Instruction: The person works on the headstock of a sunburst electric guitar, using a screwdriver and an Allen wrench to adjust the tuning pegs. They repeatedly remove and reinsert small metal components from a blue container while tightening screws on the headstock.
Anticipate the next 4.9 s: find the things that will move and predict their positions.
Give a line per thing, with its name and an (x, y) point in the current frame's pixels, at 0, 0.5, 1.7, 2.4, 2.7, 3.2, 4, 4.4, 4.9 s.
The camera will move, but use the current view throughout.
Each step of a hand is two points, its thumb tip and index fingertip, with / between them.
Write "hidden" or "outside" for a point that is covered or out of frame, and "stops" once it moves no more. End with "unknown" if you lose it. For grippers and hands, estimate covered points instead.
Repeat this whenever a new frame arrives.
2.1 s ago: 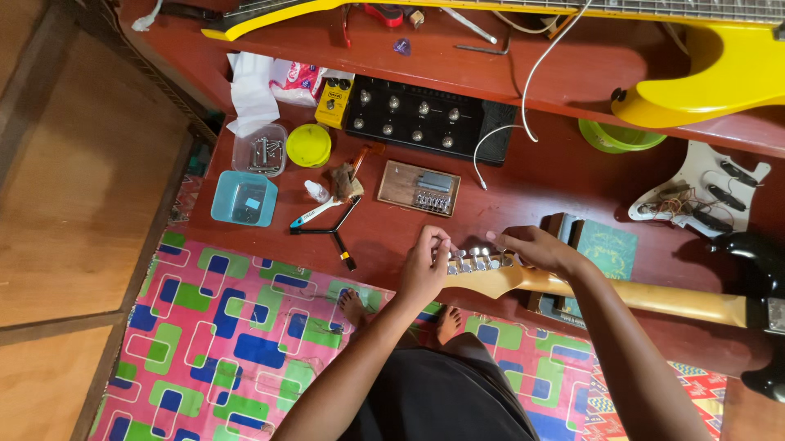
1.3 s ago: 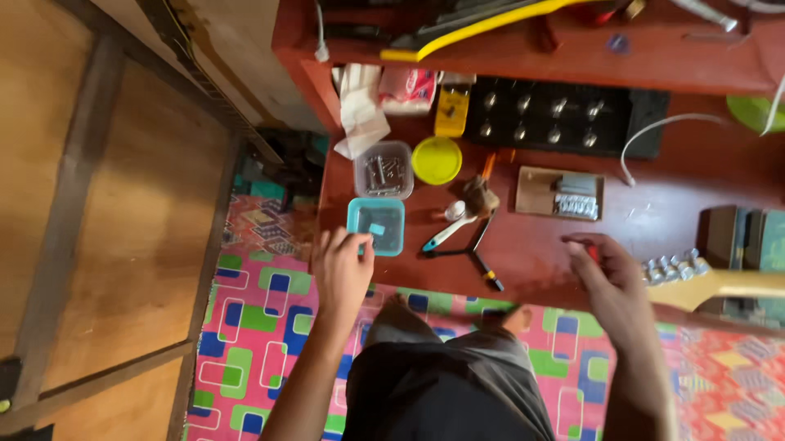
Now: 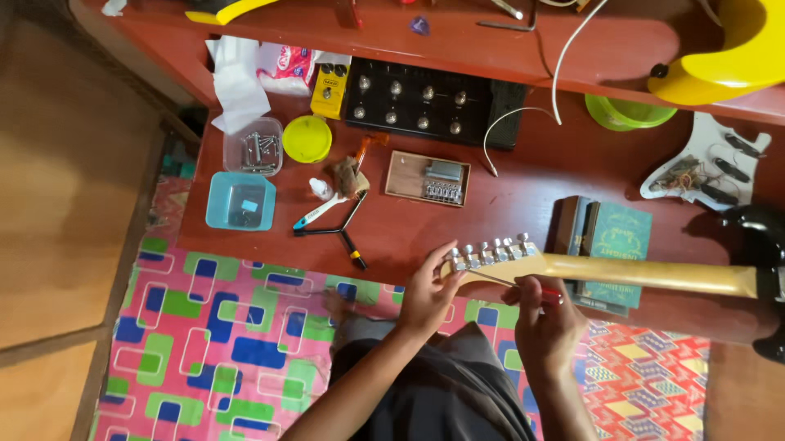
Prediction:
red-handled screwdriver: (520, 287) (533, 277) hidden (517, 257) (515, 257) (512, 264) (502, 257) (509, 257) (520, 259)
left hand: (463, 271)/(457, 243) (463, 273)/(447, 238) (523, 269)/(539, 254) (533, 269)/(508, 254) (531, 268)/(527, 250) (538, 268)/(515, 259) (532, 262)/(518, 244) (544, 259)/(532, 242) (549, 275)/(550, 240)
right hand: (532, 281)/(522, 281) (530, 267)/(518, 273) (509, 278)/(535, 229) (494, 273)/(498, 259) (509, 273)/(517, 234) (500, 282)/(500, 253) (484, 272)/(494, 246) (492, 266)/(505, 248) (492, 266)/(498, 258)

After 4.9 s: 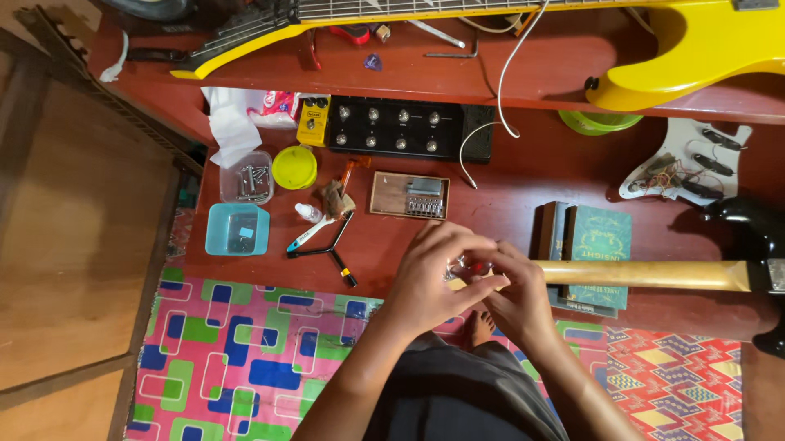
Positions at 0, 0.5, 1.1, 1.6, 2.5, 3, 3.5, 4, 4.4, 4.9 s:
sunburst electric guitar: (719, 274) (719, 274) (719, 274) (719, 274) (719, 274) (719, 274) (719, 274) (719, 274) (714, 270) outside
red-handled screwdriver: (477, 267) (494, 268) (487, 271) (495, 247) (426, 260) (451, 297) (693, 358) (660, 285) (638, 275) (665, 303)
left hand: (500, 280)/(497, 247) (440, 286)/(442, 280) (442, 285)/(439, 281) (414, 284)/(410, 279) (237, 235)/(239, 233) (309, 261)/(322, 253) (677, 363)/(705, 343) (668, 301)/(670, 275) (644, 286)/(652, 258) (670, 308)/(676, 274)
right hand: (456, 275)/(460, 267) (490, 263)/(483, 255) (492, 279)/(493, 255) (522, 239)/(521, 219) (444, 254)/(449, 244) (467, 284)/(476, 290) (666, 346)/(687, 359) (769, 369)/(780, 319) (757, 344)/(764, 326) outside

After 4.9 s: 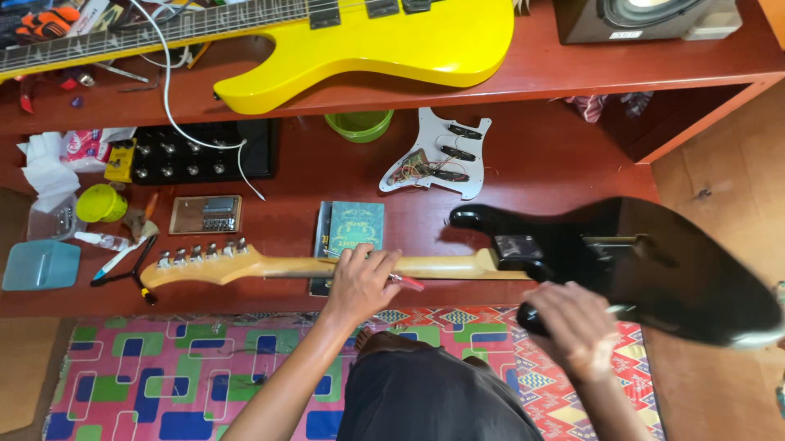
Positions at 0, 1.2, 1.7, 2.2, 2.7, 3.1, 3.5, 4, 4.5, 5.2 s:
sunburst electric guitar: (476, 265) (478, 246) (474, 261) (472, 262) (473, 260) (466, 260) (476, 263) stops
red-handled screwdriver: (395, 278) (385, 250) (382, 256) (382, 251) (381, 253) (355, 247) (234, 259) (151, 254) (66, 257) (76, 309)
black Y-shaped socket wrench: (133, 273) (133, 273) (133, 273) (133, 273) (133, 273) (133, 273) (133, 273) (133, 273) (133, 273) (121, 257)
left hand: (403, 283)/(399, 250) (395, 260)/(377, 251) (392, 270)/(376, 255) (389, 256)/(376, 251) (390, 254)/(375, 246) (366, 249)/(354, 246) (254, 264)/(252, 258) (170, 265)/(178, 249) (90, 267)/(105, 253) (91, 322)/(105, 309)
right hand: (519, 333)/(529, 297) (482, 196)/(478, 180) (477, 209)/(479, 194) (478, 214)/(477, 194) (474, 216)/(475, 196) (472, 221)/(479, 187) (294, 279)/(302, 257) (141, 265)/(150, 249) (146, 309)/(162, 277) (140, 262)/(141, 258)

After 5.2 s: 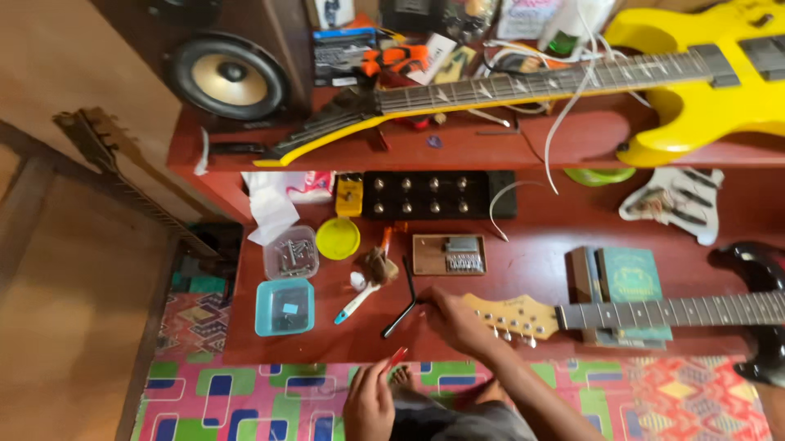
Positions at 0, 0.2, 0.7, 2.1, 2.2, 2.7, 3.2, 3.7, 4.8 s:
red-handled screwdriver: (390, 363) (419, 325) (426, 301) (424, 308) stops
black Y-shaped socket wrench: (415, 303) (489, 305) (581, 336) (579, 331) (583, 330) (584, 322) (568, 310) (564, 321) (591, 331)
left hand: (379, 375)/(388, 359) (409, 338)/(415, 317) (421, 308)/(427, 299) (548, 262)/(558, 297) (540, 264)/(550, 298) (589, 336)/(592, 333) (568, 300)/(574, 293) (521, 280)/(541, 323) (561, 308)/(560, 311)
right hand: (427, 308)/(420, 303) (489, 309)/(485, 298) (553, 332)/(559, 332) (597, 353)/(578, 347) (605, 349)/(592, 353) (536, 279)/(537, 275) (587, 352)/(573, 349) (597, 320)/(595, 311) (617, 341)/(606, 346)

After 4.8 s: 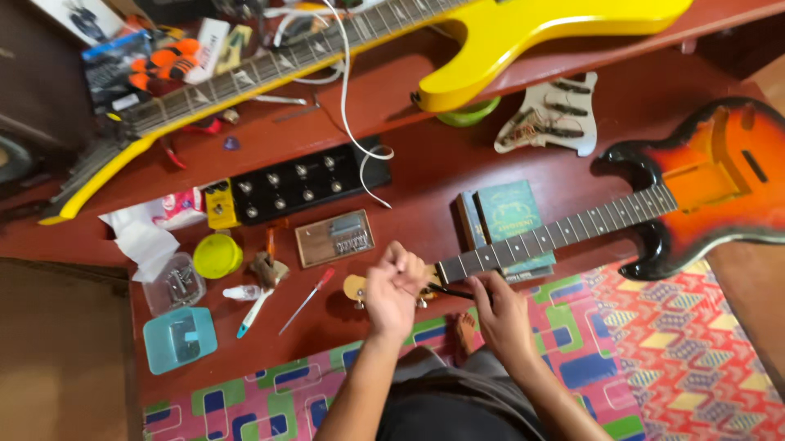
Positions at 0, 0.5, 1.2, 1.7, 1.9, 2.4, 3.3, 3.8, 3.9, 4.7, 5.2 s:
black Y-shaped socket wrench: (429, 285) (428, 281) (414, 281) (405, 281) (423, 278) (418, 266) (332, 274) (315, 289) (317, 287) (417, 270) (406, 277)
left hand: (396, 271)/(397, 274) (447, 320)/(452, 320) (387, 244)/(396, 209) (370, 262)/(376, 236) (409, 300)/(394, 259) (426, 266)/(419, 248) (340, 279)/(344, 274) (322, 297)/(322, 289) (324, 295)/(325, 287) (427, 282)/(432, 279) (363, 223)/(379, 263)
right hand: (473, 282)/(470, 288) (380, 273)/(411, 267) (422, 302)/(434, 292) (441, 294)/(432, 287) (422, 244)/(436, 261) (438, 284)/(464, 273) (426, 290)/(430, 277) (426, 298)/(432, 294) (424, 296)/(431, 293) (439, 280)/(435, 276) (444, 291)/(441, 293)

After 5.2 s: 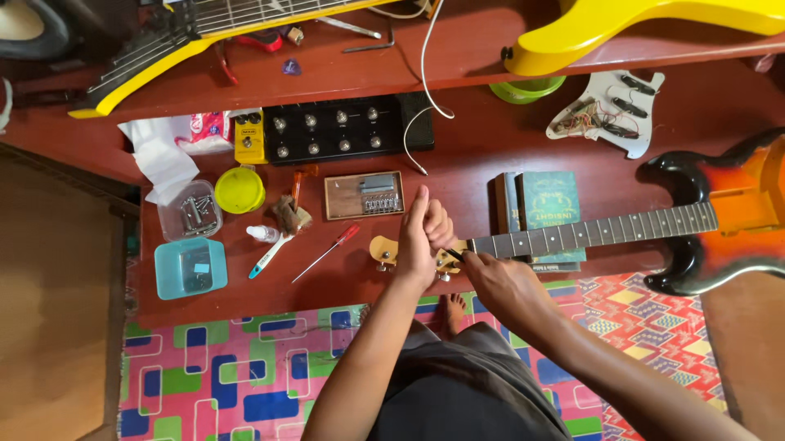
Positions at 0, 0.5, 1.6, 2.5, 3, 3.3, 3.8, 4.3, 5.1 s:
black Y-shaped socket wrench: (449, 251) (447, 258) (464, 252) (456, 242) (459, 259) (463, 261) (447, 247) (329, 278) (333, 269)
left hand: (421, 187)/(430, 231) (426, 199)/(423, 241) (487, 272)/(506, 266) (466, 259)/(461, 234) (415, 197)/(443, 219) (457, 251)/(469, 274) (439, 229)/(447, 232) (329, 245)/(337, 248) (344, 261)/(342, 260)
right hand: (480, 273)/(477, 274) (468, 279)/(463, 268) (502, 265)/(480, 263) (439, 225)/(442, 219) (482, 275)/(483, 268) (461, 217)/(471, 237) (485, 198)/(469, 192) (449, 282)/(459, 272) (455, 260)/(460, 247)

